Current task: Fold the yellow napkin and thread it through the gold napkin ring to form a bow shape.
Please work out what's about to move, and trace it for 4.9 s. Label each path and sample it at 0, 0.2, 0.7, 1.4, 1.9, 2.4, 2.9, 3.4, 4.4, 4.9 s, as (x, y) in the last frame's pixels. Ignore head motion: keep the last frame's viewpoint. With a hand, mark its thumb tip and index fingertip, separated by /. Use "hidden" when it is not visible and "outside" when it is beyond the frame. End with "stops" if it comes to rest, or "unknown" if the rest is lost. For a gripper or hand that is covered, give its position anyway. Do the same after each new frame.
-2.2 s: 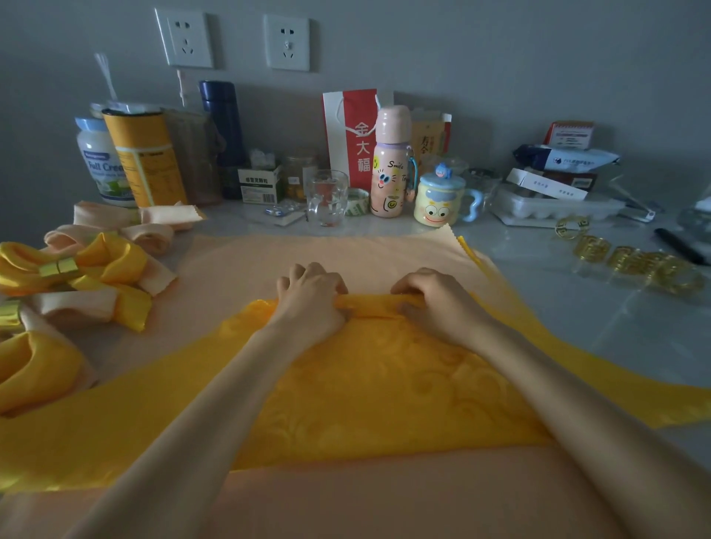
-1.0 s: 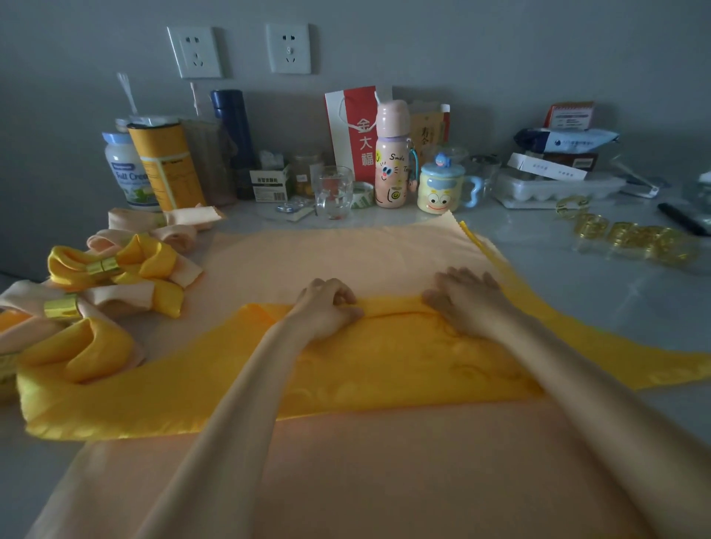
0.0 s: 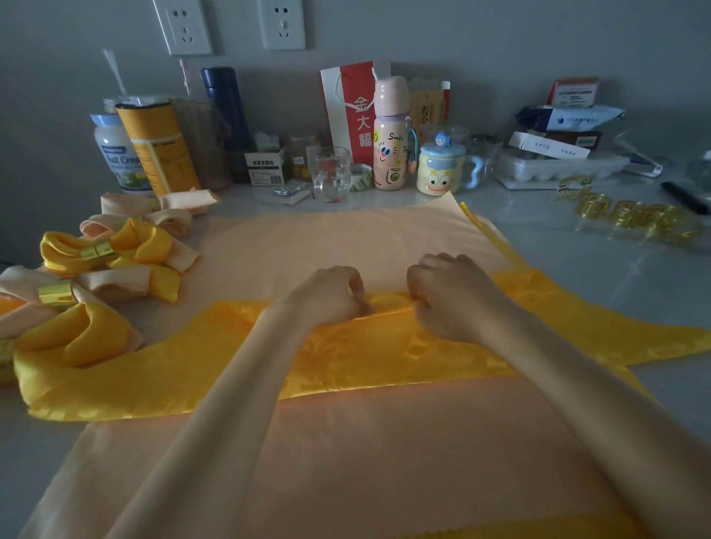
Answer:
yellow satin napkin: (378, 342) (367, 349) (387, 339) (386, 339) (382, 352) (388, 350) (389, 349) (396, 351) (387, 370) (399, 381)
left hand: (376, 304)/(364, 296) (360, 305)/(360, 295) (369, 310)/(357, 295) (357, 307)/(354, 293) (365, 339)/(350, 331) (371, 338)/(354, 331) (352, 328)/(347, 300) (373, 313)/(356, 312) (404, 328)/(380, 339) (408, 369)/(378, 366)
right hand: (416, 289)/(407, 284) (368, 299)/(353, 272) (453, 286)/(458, 265) (438, 299)/(435, 291) (405, 295)/(403, 285) (420, 311)/(416, 281) (447, 321)/(437, 303) (451, 330)/(447, 323) (449, 360)/(446, 357) (418, 341)/(415, 339)

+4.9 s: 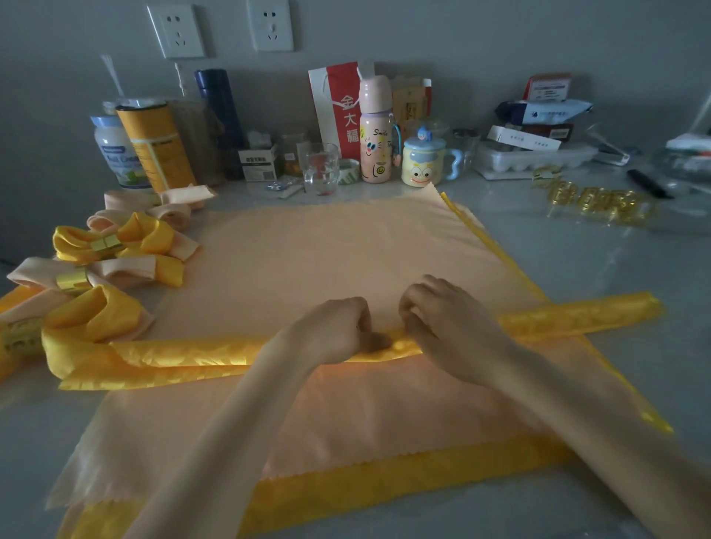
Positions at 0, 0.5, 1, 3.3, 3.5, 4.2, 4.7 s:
yellow satin napkin: (383, 345) (403, 341) (436, 344) (367, 401) (364, 390) (382, 391) (396, 371)
left hand: (392, 335)/(365, 332) (390, 335)/(397, 325) (421, 345)/(421, 356) (325, 353)/(328, 376) (332, 344)/(329, 362) (380, 428)/(378, 413) (425, 387)/(429, 368)
right hand: (398, 309)/(398, 310) (533, 310)/(530, 289) (515, 343)/(509, 330) (375, 363)/(401, 400) (366, 410)/(392, 405) (397, 394)/(391, 395) (413, 377)/(390, 372)

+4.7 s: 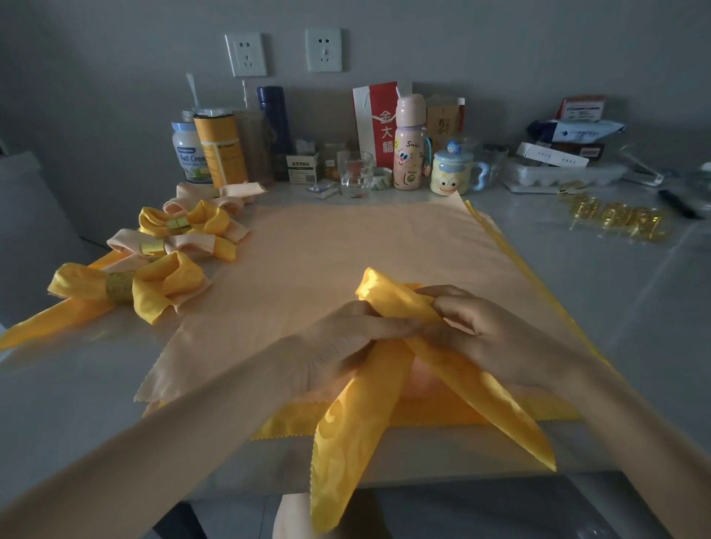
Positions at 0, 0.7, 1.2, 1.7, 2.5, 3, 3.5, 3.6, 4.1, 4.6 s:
yellow satin napkin: (402, 322) hidden hidden (367, 269) (350, 257) (346, 259) (345, 256) (346, 255) (365, 249) (366, 247)
gold patterned napkin ring: (585, 211) (585, 211) (586, 207) (444, 225) (426, 279) (412, 282) (411, 275) (407, 271) (388, 261) (384, 259)
right hand: (415, 326)/(398, 323) (580, 220)/(587, 200) (589, 209)/(588, 211) (443, 231)/(447, 236) (433, 277)/(438, 291) (416, 283)/(412, 293) (417, 278)/(411, 285) (415, 273)/(413, 281) (434, 265)/(441, 276) (440, 220)/(422, 217)

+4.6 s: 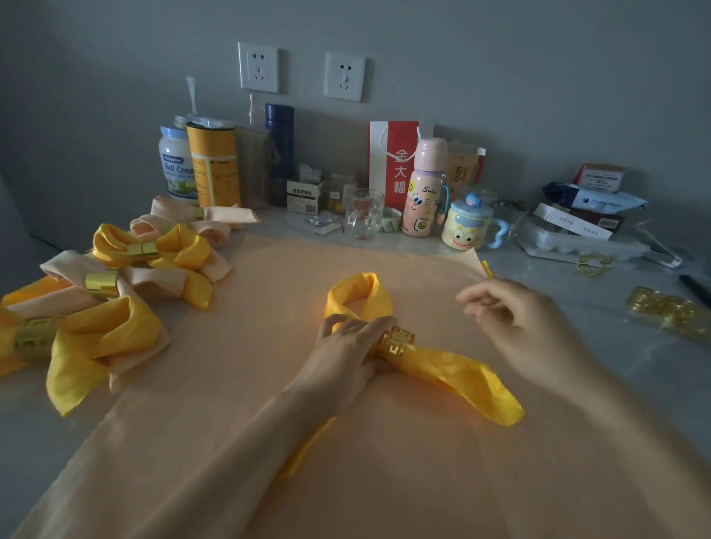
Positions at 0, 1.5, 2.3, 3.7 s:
yellow satin napkin: (372, 322) (370, 371) (397, 374) (410, 336)
gold patterned napkin ring: (394, 345) (394, 351) (400, 354) (401, 324)
left hand: (391, 349)/(401, 305) (361, 352)/(382, 356) (406, 371)/(416, 336) (347, 301)/(356, 316)
right hand: (474, 309)/(452, 303) (404, 353)/(391, 359) (407, 352)/(394, 357) (435, 334)/(433, 309)

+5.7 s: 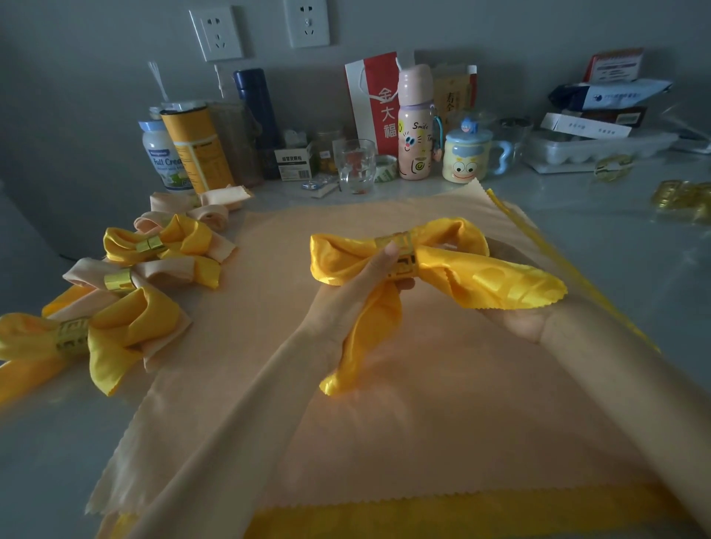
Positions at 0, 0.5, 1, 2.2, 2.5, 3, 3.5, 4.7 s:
yellow satin napkin: hidden (385, 257) (382, 248) (419, 291) (401, 266) (413, 257) (400, 273) (5, 427)
gold patterned napkin ring: hidden (378, 245) (370, 233) (426, 275) (394, 251) (401, 245) (393, 254) (4, 410)

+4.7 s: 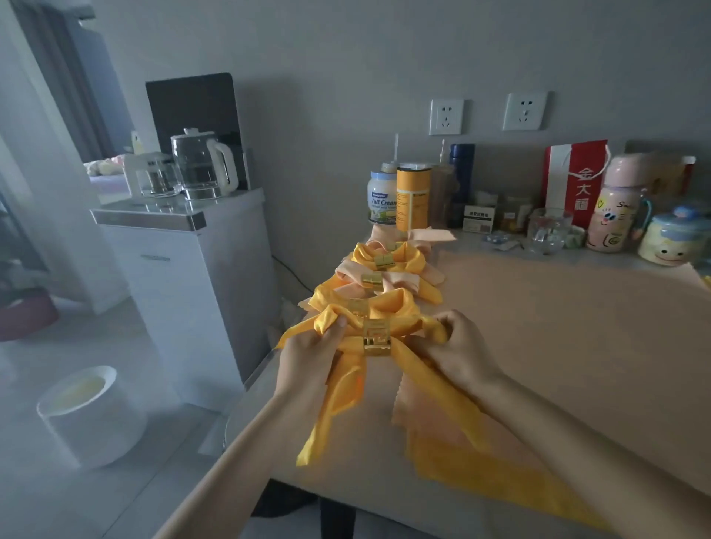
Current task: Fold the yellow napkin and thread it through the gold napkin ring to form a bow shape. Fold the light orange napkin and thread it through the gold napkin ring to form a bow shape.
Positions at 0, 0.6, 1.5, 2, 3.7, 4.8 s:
yellow satin napkin: (378, 347) (682, 304) outside outside stops
gold patterned napkin ring: (377, 337) (677, 301) outside outside stops
light orange napkin: (578, 345) (578, 345) (578, 345) (578, 345) (703, 486) (608, 411)
left hand: (341, 311)/(343, 336) (648, 269)/(639, 300) outside outside outside/(673, 417) (597, 298)/(586, 296)
right hand: (400, 332)/(420, 325) outside outside outside outside outside

